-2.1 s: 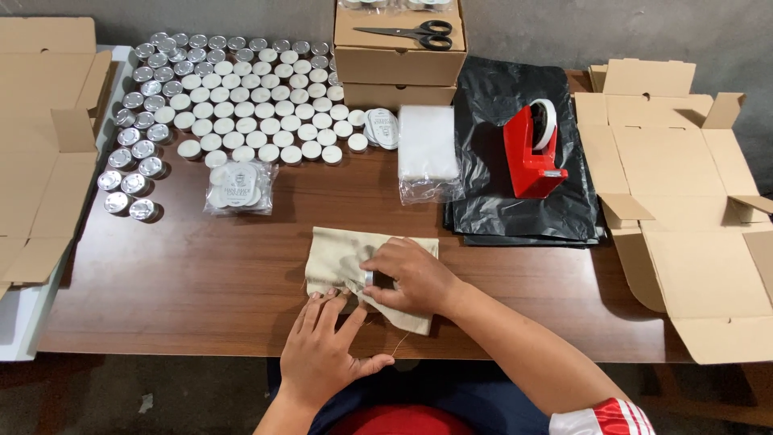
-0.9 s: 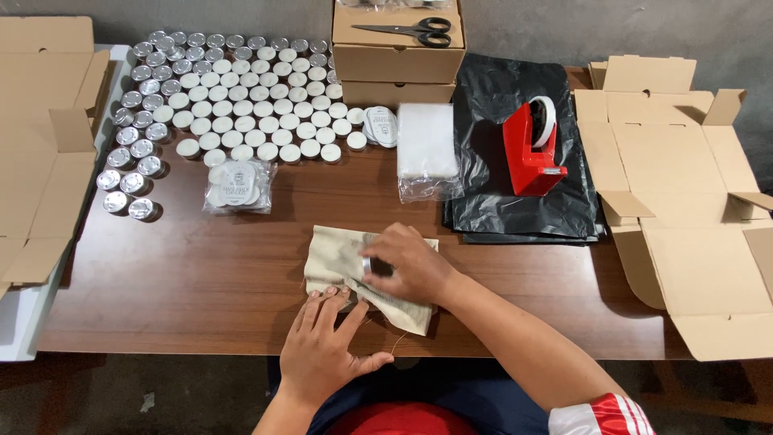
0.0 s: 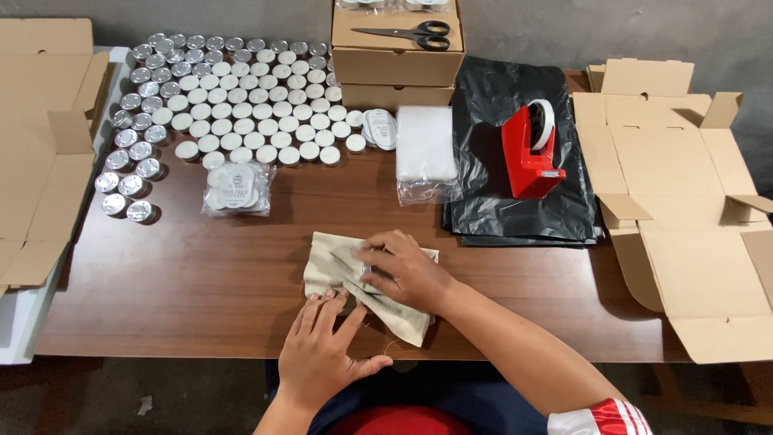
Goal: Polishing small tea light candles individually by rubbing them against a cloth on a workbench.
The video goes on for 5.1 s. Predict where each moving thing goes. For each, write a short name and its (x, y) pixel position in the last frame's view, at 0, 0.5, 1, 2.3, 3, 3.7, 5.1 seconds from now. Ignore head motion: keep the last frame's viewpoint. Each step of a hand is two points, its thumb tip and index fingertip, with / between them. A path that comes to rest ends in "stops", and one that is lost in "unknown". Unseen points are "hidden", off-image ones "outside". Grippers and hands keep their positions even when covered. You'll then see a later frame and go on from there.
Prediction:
white tea light candle in metal cup: (367, 271) (369, 283) (392, 227) (380, 248) (376, 257) (377, 272) (375, 252)
folded beige cloth: (370, 283) (369, 287) (368, 288) (375, 268) stops
left hand: (395, 358)/(362, 307) (394, 358)/(361, 307) (380, 347)/(351, 314) (400, 297)/(363, 229) (388, 294)/(356, 226) (383, 295)/(356, 225) (394, 297)/(356, 226)
right hand: (364, 280)/(353, 257) (365, 298)/(361, 277) (386, 236)/(384, 214) (369, 257)/(367, 238) (371, 271)/(374, 246) (374, 286)/(373, 262) (374, 260)/(369, 238)

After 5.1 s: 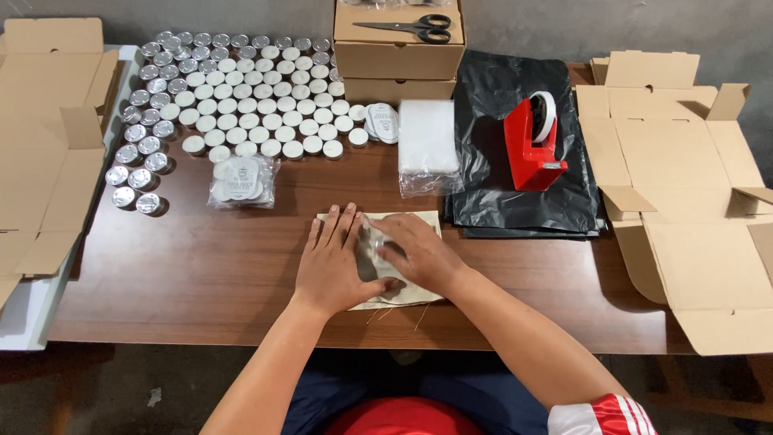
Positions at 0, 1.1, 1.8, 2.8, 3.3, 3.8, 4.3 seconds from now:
white tea light candle in metal cup: (378, 243) (377, 259) (377, 244) (380, 266) (379, 258) (376, 249) (373, 247)
left hand: (397, 288)/(359, 217) (382, 283)/(360, 217) (395, 287)/(360, 218) (389, 291)/(360, 217) (388, 293)/(360, 216) (393, 296)/(359, 219) (395, 295)/(360, 218)
right hand: (377, 251)/(372, 229) (373, 270)/(372, 253) (378, 247)/(372, 239) (377, 279)/(372, 263) (376, 273)/(375, 253) (372, 264)/(374, 246) (368, 254)/(368, 242)

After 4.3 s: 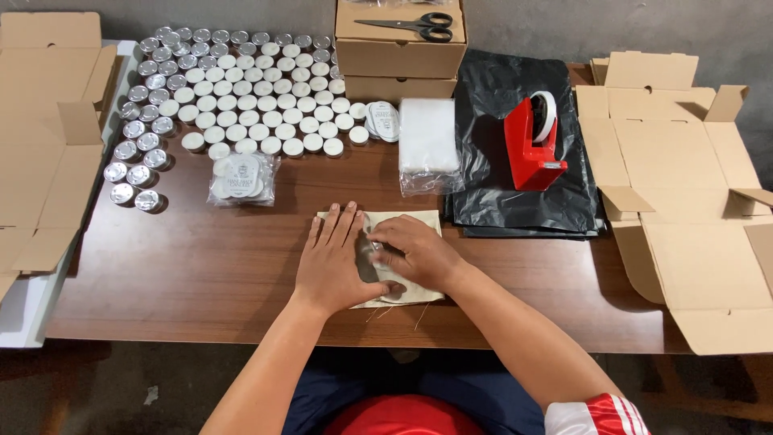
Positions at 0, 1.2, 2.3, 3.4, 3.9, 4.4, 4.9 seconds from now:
white tea light candle in metal cup: (374, 245) (382, 245) (381, 253) (431, 220) (509, 256) (588, 256) (594, 250)
left hand: (396, 294)/(361, 216) (397, 291)/(361, 217) (395, 291)/(361, 217) (401, 299)/(360, 215) (399, 300)/(360, 218) (398, 292)/(360, 214) (345, 170)/(335, 160)
right hand: (369, 253)/(370, 240) (378, 257)/(377, 236) (374, 266)/(373, 245) (448, 207)/(413, 210) (501, 264)/(507, 249) (582, 257)/(585, 251) (557, 259)/(562, 248)

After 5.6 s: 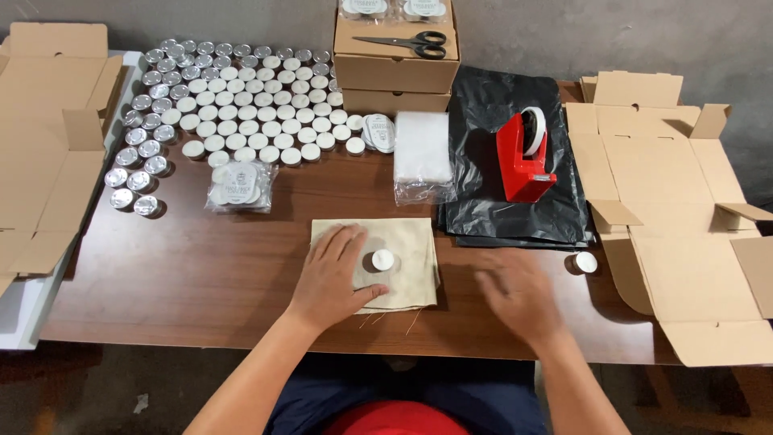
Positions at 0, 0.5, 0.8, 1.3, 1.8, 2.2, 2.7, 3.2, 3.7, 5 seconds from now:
white tea light candle in metal cup: (382, 260) (382, 261) (393, 235) (372, 273) (403, 231) (399, 226) (370, 271) (399, 227) (371, 279) (395, 236)
left hand: (388, 291)/(365, 235) (389, 304)/(352, 232) (393, 306)/(352, 231) (382, 293)/(350, 231) (394, 312)/(351, 230) (392, 312)/(348, 228) (384, 308)/(349, 226) (391, 313)/(347, 227) (382, 303)/(348, 228) (391, 313)/(347, 227)
right hand: (479, 271)/(479, 263) (377, 272)/(375, 255) (388, 243)/(387, 227) (366, 284)/(363, 267) (399, 239)/(396, 223) (391, 233)/(394, 218) (363, 281)/(361, 262) (396, 232)/(392, 216) (363, 288)/(359, 271) (391, 250)/(394, 231)

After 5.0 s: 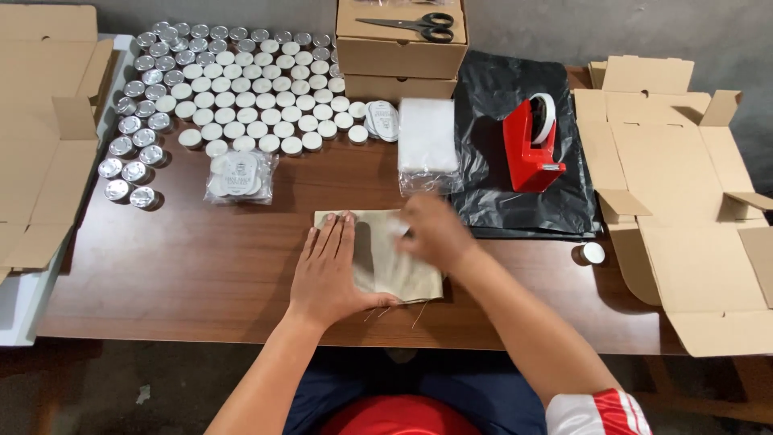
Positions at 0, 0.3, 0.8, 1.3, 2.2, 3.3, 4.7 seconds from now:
white tea light candle in metal cup: (399, 227) (410, 213) (376, 266) (412, 216) (387, 253) (381, 241) (381, 260)
right hand: (394, 241)/(397, 222) (404, 221)/(405, 205) (370, 277)/(364, 257) (408, 222)/(404, 206) (382, 263)/(380, 242) (380, 251)/(377, 231) (375, 269)/(373, 250)

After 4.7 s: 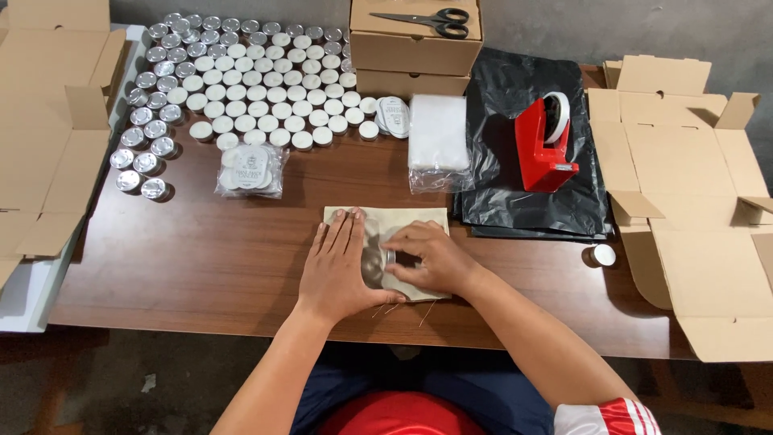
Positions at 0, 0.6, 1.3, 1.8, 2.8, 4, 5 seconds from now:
white tea light candle in metal cup: (390, 257) (390, 262) (392, 249) (395, 230) (388, 238) (396, 243) (395, 246)
right hand: (384, 267)/(382, 247) (385, 254)/(384, 257) (386, 264)/(385, 242) (390, 236)/(389, 224) (381, 258)/(381, 228) (390, 259)/(388, 234) (389, 261)/(391, 238)

